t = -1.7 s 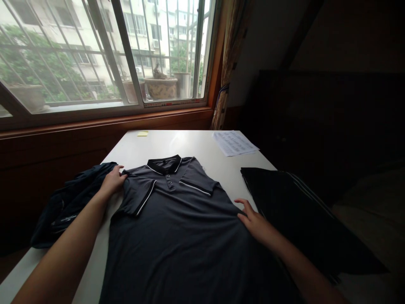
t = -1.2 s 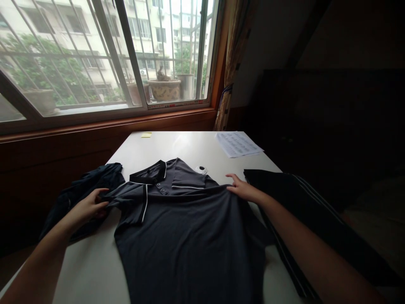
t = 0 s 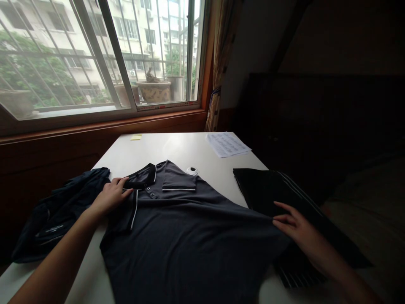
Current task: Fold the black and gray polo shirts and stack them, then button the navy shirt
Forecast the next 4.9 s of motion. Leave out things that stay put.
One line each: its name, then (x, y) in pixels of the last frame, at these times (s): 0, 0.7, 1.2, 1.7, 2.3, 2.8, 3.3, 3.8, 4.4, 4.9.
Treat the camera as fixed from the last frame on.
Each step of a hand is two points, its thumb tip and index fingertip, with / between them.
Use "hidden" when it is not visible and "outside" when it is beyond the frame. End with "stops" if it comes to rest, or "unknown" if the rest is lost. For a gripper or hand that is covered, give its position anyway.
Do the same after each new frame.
gray polo shirt with black collar: (187, 232) (190, 238) (195, 237) (194, 237) (191, 228) (185, 219) (182, 217) (183, 217) (181, 220) (181, 229)
left hand: (132, 188)/(127, 178) (114, 268)/(127, 267) outside (151, 174)/(147, 172) (135, 171)/(133, 171) (124, 168)/(123, 168) (125, 170)/(125, 166) (91, 249)/(107, 238) (70, 273)/(84, 267) (68, 255)/(78, 248)
right hand: (273, 219)/(274, 204) (263, 181)/(265, 171) (260, 180)/(262, 173) (269, 193)/(274, 183) (248, 176)/(252, 168) (229, 160)/(232, 152) (228, 164)/(230, 155) (241, 270)/(235, 258) (277, 295)/(268, 297) (278, 302)/(270, 300)

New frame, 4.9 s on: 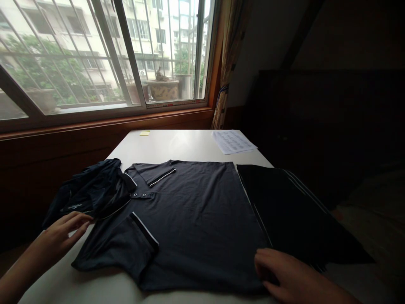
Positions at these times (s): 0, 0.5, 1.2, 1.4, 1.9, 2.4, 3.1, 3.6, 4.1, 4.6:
left hand: (87, 227)/(95, 224) (110, 205)/(102, 202) (93, 206)/(94, 200) (100, 190)/(99, 186) (145, 168)/(145, 164) (143, 165)/(141, 165) (182, 156)/(183, 151) (217, 158)/(216, 157) (224, 144)/(220, 145) (235, 143)/(231, 143)
right hand: (271, 284)/(264, 282) (261, 278)/(259, 276) (254, 265)/(253, 264) (246, 221)/(245, 223) (230, 165)/(230, 160) (228, 163)/(230, 161) (223, 153)/(227, 145) (227, 173)/(230, 165) (255, 232)/(257, 237) (288, 232)/(286, 236)

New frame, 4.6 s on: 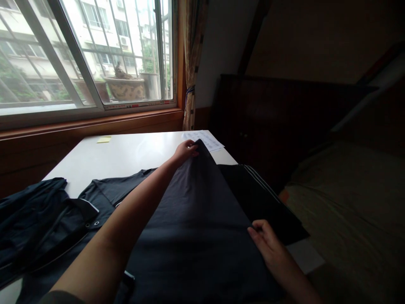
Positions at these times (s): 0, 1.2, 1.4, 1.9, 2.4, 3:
gray polo shirt with black collar: (158, 235) (173, 227) (174, 227) (182, 226) (178, 228) (177, 229)
left hand: (200, 146)/(197, 146) (222, 161)/(224, 159) (220, 159)/(223, 157) (172, 181)/(174, 173) (110, 201)/(110, 189) (107, 200)/(108, 188)
right hand: (249, 229)/(248, 232) (268, 247)/(264, 230) (268, 248)/(262, 231) (236, 196)/(230, 187) (213, 184)/(214, 173) (216, 187)/(216, 174)

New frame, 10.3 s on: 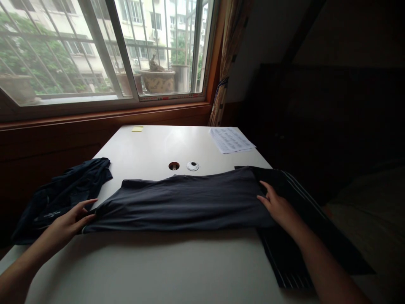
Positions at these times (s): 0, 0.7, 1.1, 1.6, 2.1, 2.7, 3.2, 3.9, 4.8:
gray polo shirt with black collar: (187, 203) (186, 206) (186, 207) (185, 207) (185, 206) (184, 206) (185, 206) (159, 230) (159, 230)
left hand: (96, 216)/(99, 204) (144, 216)/(148, 199) (133, 200)/(136, 189) (128, 182)/(129, 182) (150, 191)/(152, 180) (144, 191)/(146, 178) (145, 215)/(150, 197) (94, 256)/(109, 228) (151, 196)/(152, 193)
right hand: (258, 195)/(260, 182) (191, 191)/(184, 184) (164, 184)/(164, 179) (168, 179)/(168, 177) (164, 189)/(159, 187) (164, 198)/(162, 184) (174, 188)/(173, 176) (199, 199)/(196, 184) (224, 180)/(224, 179)

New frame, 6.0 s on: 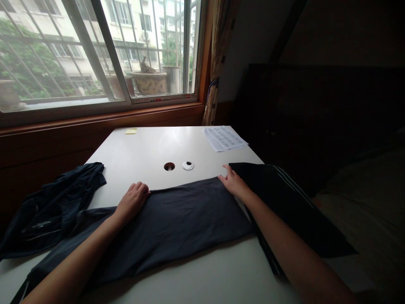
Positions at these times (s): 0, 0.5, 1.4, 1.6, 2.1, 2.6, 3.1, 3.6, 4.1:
left hand: (150, 192)/(148, 194) (153, 192)/(153, 190) (189, 267)/(199, 236) (187, 231)/(193, 209) (166, 205)/(173, 189) (163, 205)/(171, 192) (149, 217)/(160, 201) (182, 287)/(191, 245) (133, 226)/(135, 205)
right hand: (220, 177)/(222, 166) (232, 200)/(225, 182) (206, 190)/(209, 177) (206, 190)/(210, 177) (208, 190)/(212, 177) (197, 230)/(197, 206) (225, 224)/(227, 203) (176, 209)/(177, 191) (205, 192)/(208, 178)

